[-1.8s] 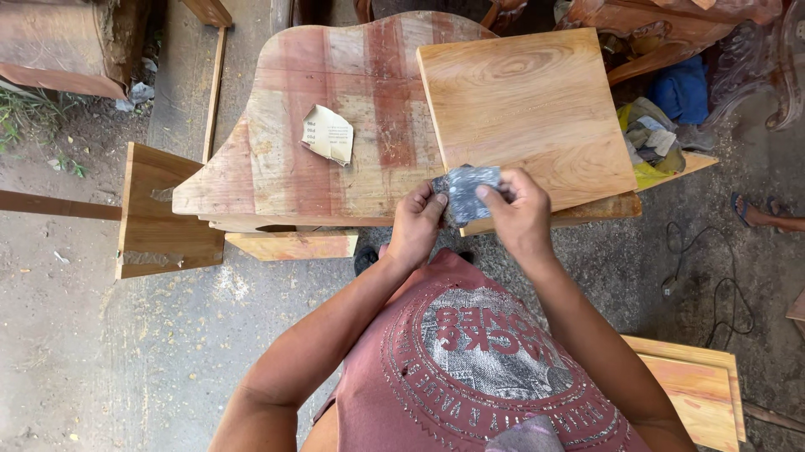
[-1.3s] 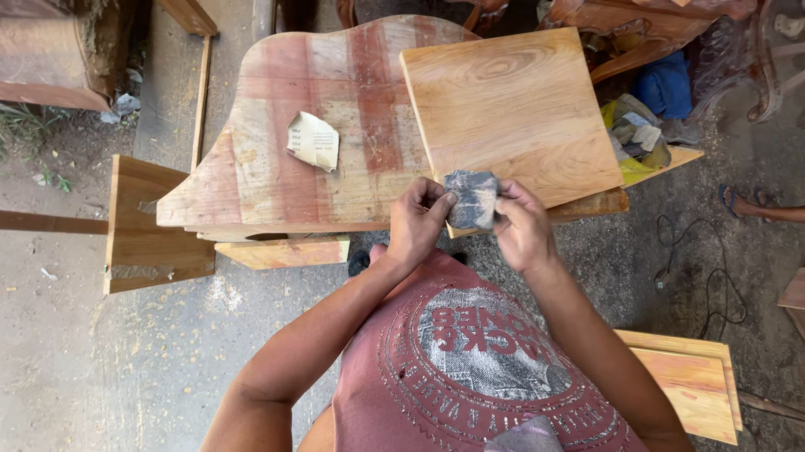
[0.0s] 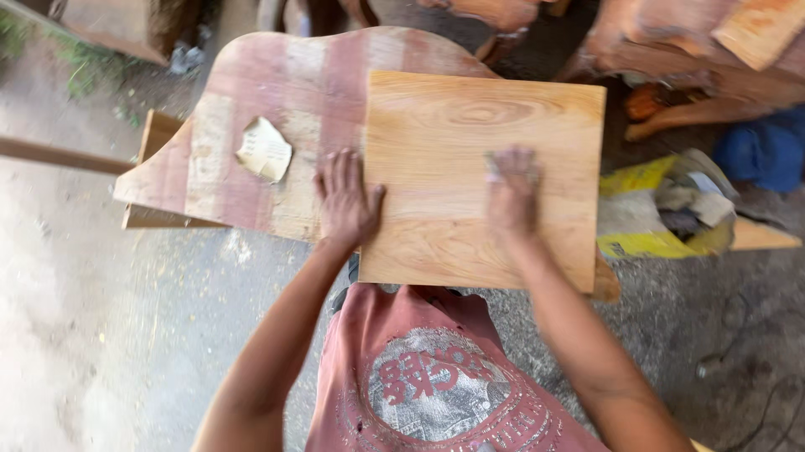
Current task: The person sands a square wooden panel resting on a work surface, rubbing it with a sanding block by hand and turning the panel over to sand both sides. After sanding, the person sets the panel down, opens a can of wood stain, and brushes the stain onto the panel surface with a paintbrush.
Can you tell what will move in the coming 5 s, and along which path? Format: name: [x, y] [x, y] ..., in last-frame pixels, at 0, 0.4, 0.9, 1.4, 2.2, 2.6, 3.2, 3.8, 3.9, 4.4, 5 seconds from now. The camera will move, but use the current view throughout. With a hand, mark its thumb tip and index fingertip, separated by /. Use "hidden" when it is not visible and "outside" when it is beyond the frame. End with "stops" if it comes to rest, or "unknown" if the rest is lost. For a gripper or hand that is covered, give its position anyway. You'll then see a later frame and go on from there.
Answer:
gray folded sandpaper: [506, 163] [543, 128] [529, 122] [546, 119] [385, 96] [406, 79] [380, 74] [506, 73] [576, 73] [474, 96] [496, 114]
left hand: [377, 192]/[347, 157] [370, 172]/[358, 147] [374, 166]/[360, 139] [375, 172]/[358, 148] [382, 163]/[360, 126] stops
right hand: [488, 176]/[491, 152] [483, 151]/[475, 127] [502, 124]/[503, 99] [505, 124]/[506, 95] [410, 127]/[399, 101] [408, 97]/[400, 73] [418, 95]/[410, 62] [489, 87]/[493, 57] [543, 79]/[560, 52] [479, 106]/[485, 75] [492, 131]/[500, 100]

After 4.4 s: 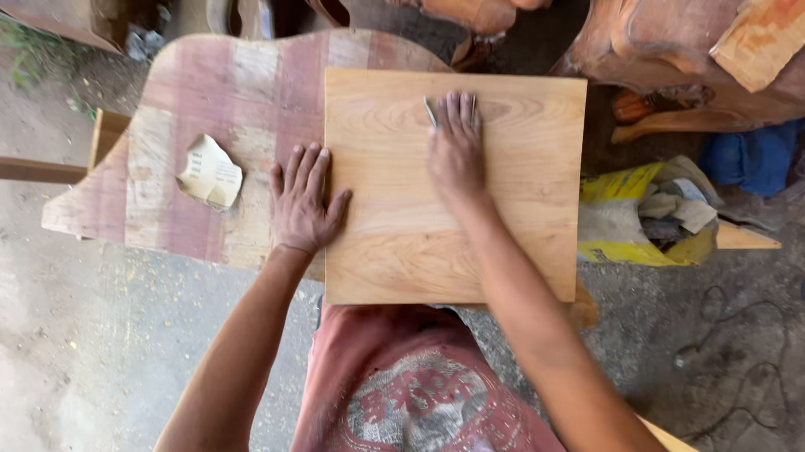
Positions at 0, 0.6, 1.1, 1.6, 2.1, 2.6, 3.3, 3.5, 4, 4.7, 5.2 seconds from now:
gray folded sandpaper: [452, 112] [476, 130] [487, 156] [549, 150] [467, 150] [393, 133] [435, 88] [381, 82] [341, 104] [395, 165] [343, 178]
left hand: [347, 191]/[322, 150] [347, 188]/[321, 148] [345, 189]/[320, 148] [347, 189]/[321, 148] [332, 179]/[322, 154] [343, 182]/[320, 154] [342, 181]/[326, 155] [336, 179]/[322, 153] [333, 180]/[323, 153] [318, 180]/[306, 155] [306, 167]/[304, 157]
right hand: [458, 123]/[463, 89] [473, 147]/[480, 115] [506, 161]/[503, 142] [519, 160]/[524, 141] [465, 165]/[451, 136] [385, 145]/[377, 112] [420, 102]/[409, 82] [371, 98]/[364, 71] [368, 131]/[353, 110] [392, 186]/[381, 168] [394, 205]/[368, 191]

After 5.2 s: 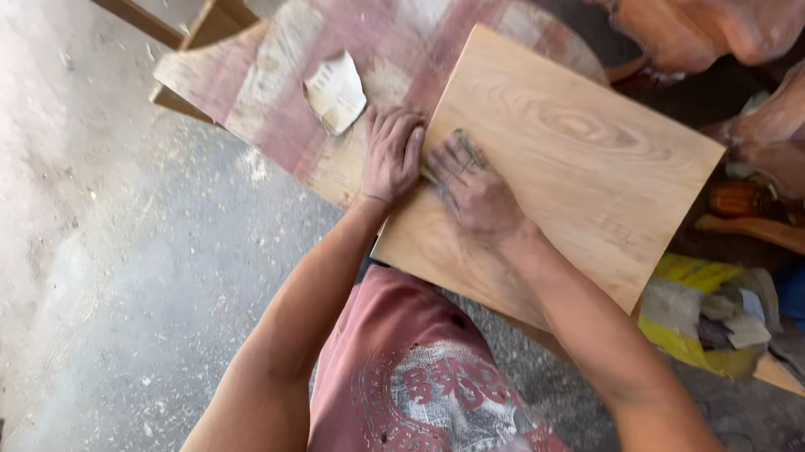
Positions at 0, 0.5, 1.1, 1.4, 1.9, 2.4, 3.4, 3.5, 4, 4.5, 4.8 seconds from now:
gray folded sandpaper: [450, 157] [477, 195] [576, 204] [523, 131] [531, 79] [629, 115] [539, 186] [615, 221] [635, 318] [589, 330] [563, 324]
left hand: [421, 131]/[424, 121] [420, 131]/[425, 121] [422, 136]/[424, 127] [434, 143]/[423, 121] [440, 148]/[423, 113] [437, 151]/[422, 114] [435, 147]/[423, 113] [436, 148]/[423, 115] [447, 247]/[460, 178] [417, 240]/[447, 217] [419, 235]/[449, 210]
right hand: [487, 205]/[469, 180] [481, 226]/[470, 204] [550, 213]/[551, 183] [516, 148]/[512, 116] [519, 87]/[527, 53] [597, 114]/[606, 112] [542, 195]/[566, 165] [593, 223]/[625, 201] [596, 300]/[628, 287] [568, 317]/[595, 305] [524, 325]/[552, 307]

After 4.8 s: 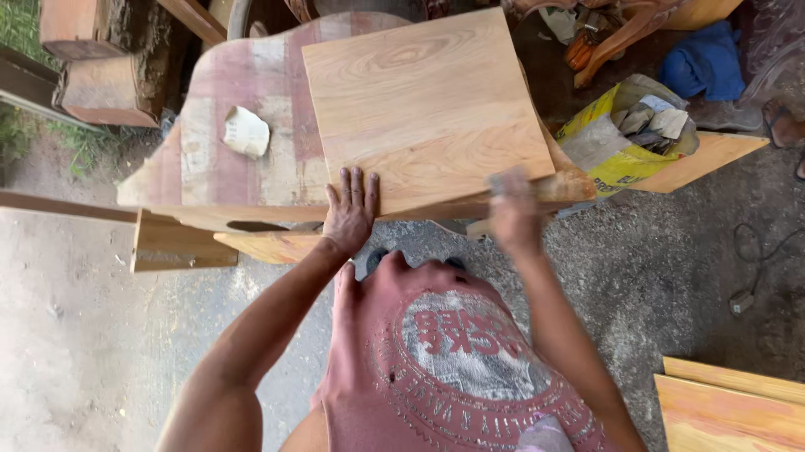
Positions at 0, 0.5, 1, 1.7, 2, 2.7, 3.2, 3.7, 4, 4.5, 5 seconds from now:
square wooden panel: [425, 116] [443, 110] [381, 147] [400, 133] [394, 134] [401, 127] [372, 116] stops
gray folded sandpaper: [508, 185] [581, 169] [512, 207] [448, 170] [440, 171] [476, 163] [410, 116] [416, 119] stops
cream-backed red sandpaper: [247, 131] [247, 131] [247, 131] [247, 131] [247, 131] [247, 131] [272, 134] [295, 138] [298, 128] [293, 153] [287, 177]
left hand: [371, 207]/[375, 170] [357, 68]/[327, 82] [272, 187]/[275, 196] [264, 219]/[246, 206] [281, 232]/[268, 223] [303, 180]/[257, 162] [251, 136]/[229, 111] [313, 164]/[307, 141] [311, 150]/[302, 130] [305, 176]/[299, 153] [307, 186]/[306, 165]
right hand: [486, 207]/[491, 180] [584, 175]/[572, 171] [516, 214]/[508, 204] [436, 183]/[446, 166] [419, 210]/[437, 166] [468, 178]/[468, 165] [402, 129]/[402, 110] [405, 135]/[405, 117] [407, 132]/[409, 115] stops

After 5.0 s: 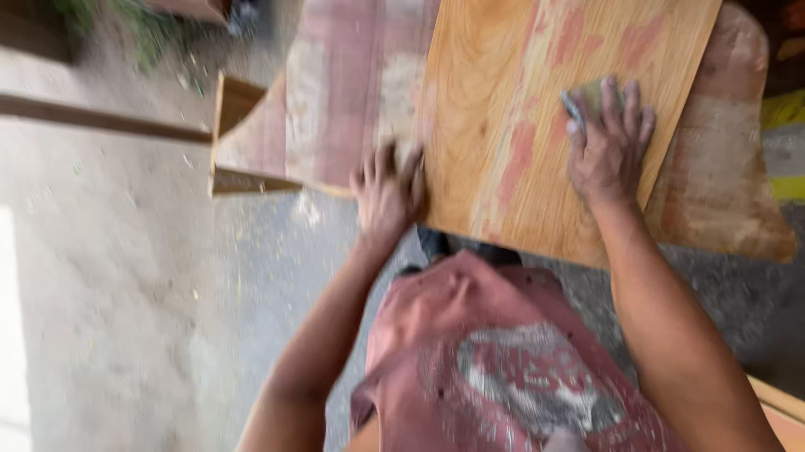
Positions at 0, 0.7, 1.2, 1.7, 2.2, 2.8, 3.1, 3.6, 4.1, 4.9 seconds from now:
gray folded sandpaper: [589, 103] [588, 102] [597, 90] [620, 55] [194, 243] outside outside outside outside outside
cream-backed red sandpaper: [405, 153] [403, 153] [427, 105] [349, 261] [145, 376] outside outside outside outside hidden
left hand: [422, 163]/[424, 135] [424, 142]/[424, 108] [439, 134]/[437, 111] [367, 263]/[365, 246] [173, 364]/[152, 356] outside outside outside outside outside
right hand: [570, 124]/[575, 98] [574, 124]/[579, 92] [581, 110]/[588, 80] [598, 62]/[607, 49] [199, 253]/[202, 241] outside outside outside outside outside

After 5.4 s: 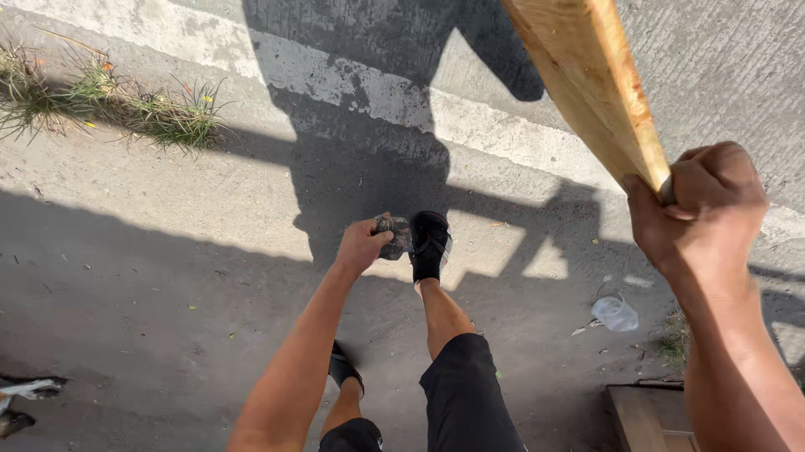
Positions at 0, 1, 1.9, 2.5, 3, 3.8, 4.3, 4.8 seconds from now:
gray folded sandpaper: [392, 236] [326, 392] outside outside outside outside outside outside
square yellow-orange wooden panel: [591, 75] [544, 70] [544, 70] [544, 70] hidden hidden hidden hidden
left hand: [399, 229]/[401, 221] [325, 397]/[334, 379] outside outside outside outside outside outside
right hand: [629, 181]/[660, 199] [411, 377]/[420, 363] outside outside outside outside outside outside

